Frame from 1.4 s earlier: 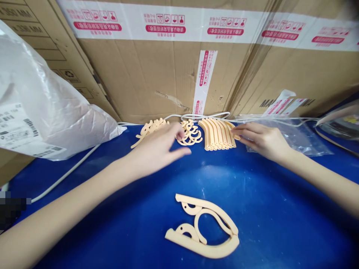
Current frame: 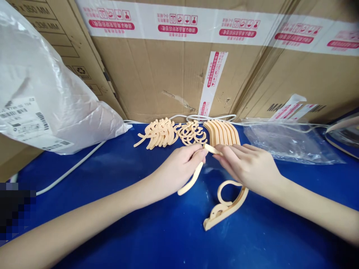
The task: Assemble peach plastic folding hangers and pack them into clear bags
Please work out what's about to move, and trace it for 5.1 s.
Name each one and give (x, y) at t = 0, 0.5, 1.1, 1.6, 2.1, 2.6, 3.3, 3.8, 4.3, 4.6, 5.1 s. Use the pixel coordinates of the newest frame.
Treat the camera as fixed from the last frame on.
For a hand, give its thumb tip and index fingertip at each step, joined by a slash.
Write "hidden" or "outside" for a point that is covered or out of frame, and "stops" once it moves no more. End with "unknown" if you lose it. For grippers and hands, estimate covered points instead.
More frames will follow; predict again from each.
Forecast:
peach folding hanger: (233, 196) (271, 175) (217, 140) (200, 154) (204, 149) (200, 136) (215, 132) (233, 109) (276, 142) (241, 134) (203, 137)
left hand: (208, 148)/(203, 163) (189, 126)/(184, 133) (208, 127)/(203, 146) (218, 161)/(223, 143) (205, 168)/(204, 162) (215, 134)/(216, 130) (225, 110)/(223, 124) (214, 111)/(205, 124) (199, 122)/(196, 132) (201, 112)/(202, 127) (207, 127)/(211, 133)
right hand: (218, 156)/(219, 155) (228, 125)/(226, 142) (251, 113)/(263, 110) (223, 137)/(219, 131) (222, 141)/(220, 149) (228, 124)/(228, 123) (226, 108)/(221, 128) (236, 111)/(230, 110) (243, 101)/(240, 114) (264, 86)/(258, 91) (223, 128)/(221, 130)

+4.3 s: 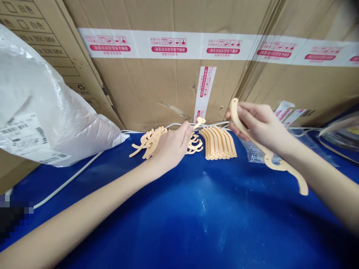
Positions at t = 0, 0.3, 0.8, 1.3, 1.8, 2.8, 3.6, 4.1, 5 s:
peach folding hanger: (263, 149) (232, 142) (196, 146) hidden hidden hidden hidden hidden hidden
curved peach hanger arm: hidden hidden hidden (238, 115) (236, 135) (235, 152) hidden hidden hidden
peach hanger clip end piece: hidden hidden hidden (159, 122) (155, 134) hidden hidden hidden hidden
left hand: (192, 131)/(189, 140) (194, 122)/(196, 135) (200, 135)/(204, 141) (161, 121)/(165, 131) (162, 132)/(159, 127) (189, 198)/(188, 175) (184, 196)/(189, 177) stops
right hand: (230, 111)/(229, 123) (249, 98)/(244, 102) (215, 136)/(214, 137) (234, 115)/(233, 120) (240, 140)/(237, 138) (200, 211)/(192, 178) (204, 204)/(192, 184) (205, 204)/(193, 183) (204, 203)/(194, 180)

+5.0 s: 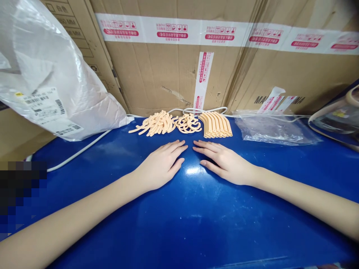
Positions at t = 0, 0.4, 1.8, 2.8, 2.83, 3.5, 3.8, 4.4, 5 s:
pair of curved peach hanger arms: hidden hidden (227, 124) (227, 124) (227, 124) (227, 123) (229, 120) (219, 136) (190, 150)
left hand: (184, 159)/(188, 147) (184, 159)/(187, 147) (184, 159)/(188, 148) (183, 159)/(187, 148) (183, 159)/(187, 148) (184, 159)/(188, 148) (184, 159)/(188, 147) (185, 157)/(179, 129) (183, 151)/(184, 150)
right hand: (201, 163)/(192, 149) (201, 163)/(193, 151) (217, 117)/(224, 116) (219, 118)/(224, 115) (219, 118)/(224, 115) (221, 118)/(224, 113) (221, 114)/(226, 110) (209, 129)/(202, 122) (197, 153)/(188, 149)

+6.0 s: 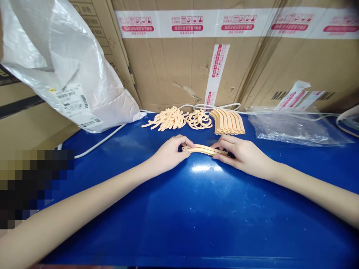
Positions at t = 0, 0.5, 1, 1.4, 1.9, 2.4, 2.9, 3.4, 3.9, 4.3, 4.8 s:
pair of curved peach hanger arms: (203, 149) (204, 152) (204, 159) (203, 164) stops
peach hanger hook: hidden hidden hidden hidden hidden hidden (201, 118) (199, 112) (182, 144) stops
left hand: (189, 151)/(194, 149) (191, 154)/(194, 153) (187, 161)/(194, 158) (186, 170)/(192, 165) (191, 172)/(186, 165) (190, 168)/(183, 164) (186, 146)/(178, 143) (147, 123)/(147, 121) (151, 125)/(153, 124) stops
right hand: (214, 156)/(212, 152) (213, 159)/(213, 154) (213, 167)/(213, 160) (212, 173)/(215, 167) (213, 174)/(220, 168) (214, 142)/(218, 140) (204, 122)/(205, 124) (202, 121)/(203, 123) (189, 153)/(190, 155) (189, 154)/(187, 155) (187, 155)/(187, 155)

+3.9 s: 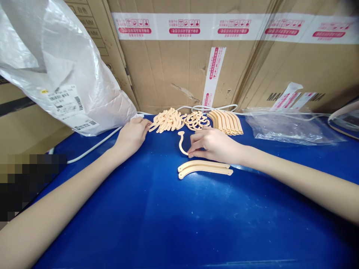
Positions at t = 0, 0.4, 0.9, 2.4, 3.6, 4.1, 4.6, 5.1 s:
pair of peach hanger clip end pieces: (155, 124) (155, 122) (154, 120) (152, 112) (206, 153) stops
left hand: (148, 127)/(151, 126) (150, 127)/(153, 125) (149, 127)/(151, 123) (151, 120)/(150, 121) (198, 160)/(194, 170) (197, 158)/(197, 167) (199, 157)/(190, 168) (199, 157)/(185, 171)
right hand: (189, 155)/(189, 157) (189, 155)/(187, 157) (187, 157)/(186, 157) (188, 155)/(190, 153) (218, 151)/(215, 151) (216, 155)/(218, 154) stops

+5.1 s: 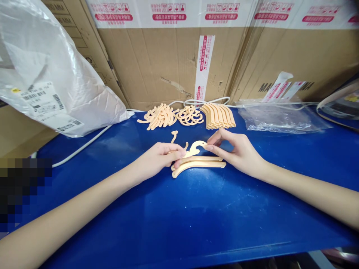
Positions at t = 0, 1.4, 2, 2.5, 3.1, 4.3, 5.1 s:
pair of peach hanger clip end pieces: (195, 148) (200, 146) (206, 141) (204, 142) stops
left hand: (190, 152)/(177, 167) (180, 148)/(181, 144) (193, 164)/(197, 147) (194, 162)/(192, 142) (178, 148)/(179, 147) (176, 149)/(176, 149) (175, 145)/(178, 144)
right hand: (206, 148)/(210, 149) (210, 142)/(207, 139) (215, 139)/(213, 137) (213, 139)/(211, 136) (207, 166)/(202, 157) (209, 157)/(206, 153) (212, 149)/(209, 149)

